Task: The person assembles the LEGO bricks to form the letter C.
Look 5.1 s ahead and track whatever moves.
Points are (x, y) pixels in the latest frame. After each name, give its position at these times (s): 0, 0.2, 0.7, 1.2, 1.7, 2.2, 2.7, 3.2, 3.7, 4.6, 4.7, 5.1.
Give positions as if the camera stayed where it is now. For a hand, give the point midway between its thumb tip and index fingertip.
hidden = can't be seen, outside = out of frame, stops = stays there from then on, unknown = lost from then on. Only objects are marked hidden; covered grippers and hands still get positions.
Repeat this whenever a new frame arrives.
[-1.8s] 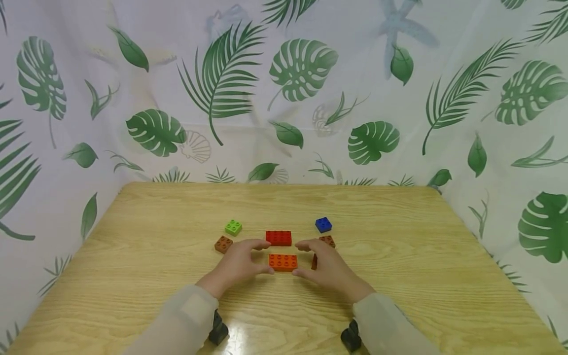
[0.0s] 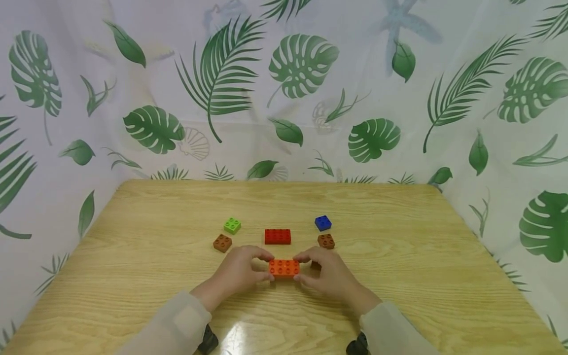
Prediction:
orange 2x4 brick: (284, 267) (284, 273) (284, 292) (284, 299) stops
brown 2x2 brick: (318, 261) (318, 261) (318, 261) (318, 261) (318, 261) (318, 261) (318, 261) (318, 261) (319, 260) (304, 286) (303, 289) (302, 294)
left hand: (284, 260) (283, 266) (283, 283) (284, 292) stops
right hand: (301, 261) (301, 267) (301, 284) (302, 289) (303, 289) (308, 275) (320, 256) (324, 252) (323, 252) (307, 278) (306, 281) (305, 286)

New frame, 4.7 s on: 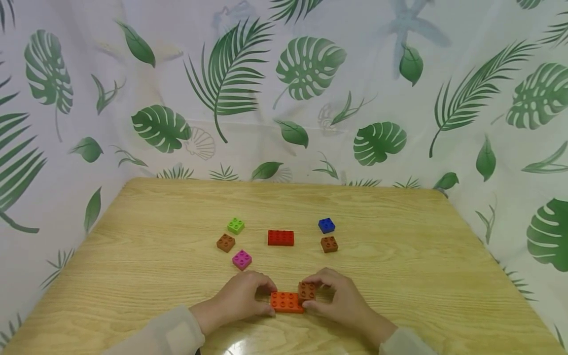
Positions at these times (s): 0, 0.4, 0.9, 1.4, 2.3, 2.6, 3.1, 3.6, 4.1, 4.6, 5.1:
pink 2x2 brick: (241, 260) (241, 260) (241, 260) (241, 260) (241, 260) (242, 259) (246, 262) (264, 283) (267, 292) stops

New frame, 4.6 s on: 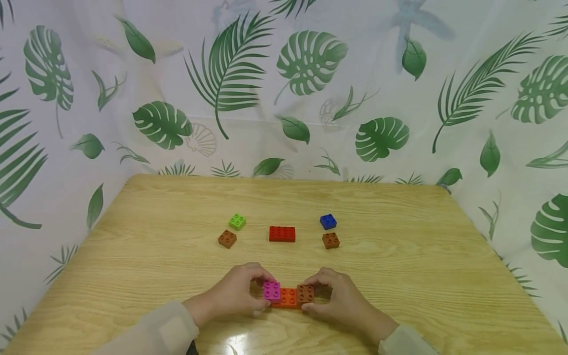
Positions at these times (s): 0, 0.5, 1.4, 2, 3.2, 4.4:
brown 2x2 brick: (330, 241) (330, 241) (330, 241) (330, 241) (331, 245) (281, 279)
right hand: (308, 286) (308, 286) (308, 283) (335, 245) (333, 236) (288, 272)

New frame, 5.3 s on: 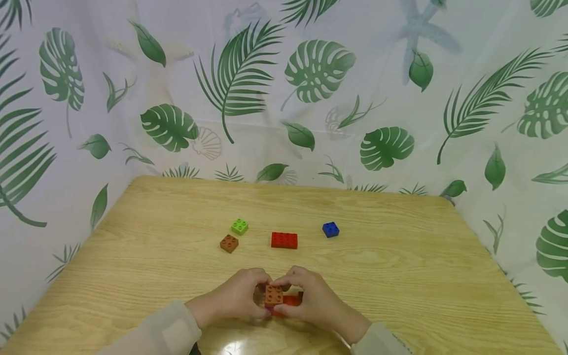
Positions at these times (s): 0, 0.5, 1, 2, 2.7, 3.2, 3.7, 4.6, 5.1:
brown 2x2 brick: (274, 295) (273, 295) (273, 295) (275, 295) (275, 296) (275, 296) (275, 295) (275, 296) (272, 306)
brown 2x2 brick: (229, 244) (229, 244) (229, 244) (229, 244) (229, 244) (229, 244) (227, 241) (253, 269) (272, 288)
left hand: (283, 292) (282, 293) (281, 293) (282, 290) (244, 245) (242, 234) (244, 237) (269, 262) (283, 279)

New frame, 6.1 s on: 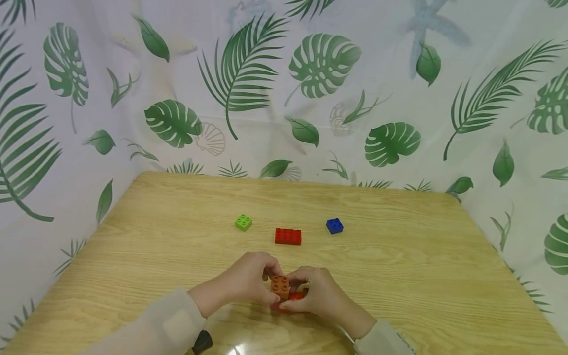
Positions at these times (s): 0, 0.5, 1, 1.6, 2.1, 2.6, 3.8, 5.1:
lime green 2x2 brick: (243, 222) (243, 222) (243, 222) (243, 222) (243, 222) (243, 222) (243, 221) (263, 256)
left hand: (289, 282) (288, 283) (289, 283) (288, 282) (290, 282) (272, 260) (257, 217) (275, 249)

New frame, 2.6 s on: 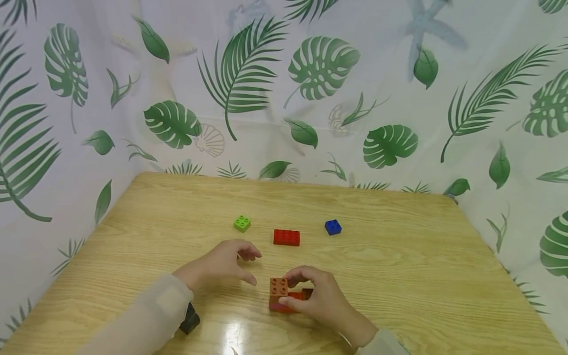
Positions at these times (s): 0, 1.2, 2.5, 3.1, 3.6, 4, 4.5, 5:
brown 2x2 brick: (279, 287) hidden (279, 288) (277, 296) stops
lime green 2x2 brick: (242, 223) (242, 222) (262, 257) (278, 279) (281, 282) stops
left hand: (271, 261) (256, 218) (274, 250) (288, 272) (289, 275) stops

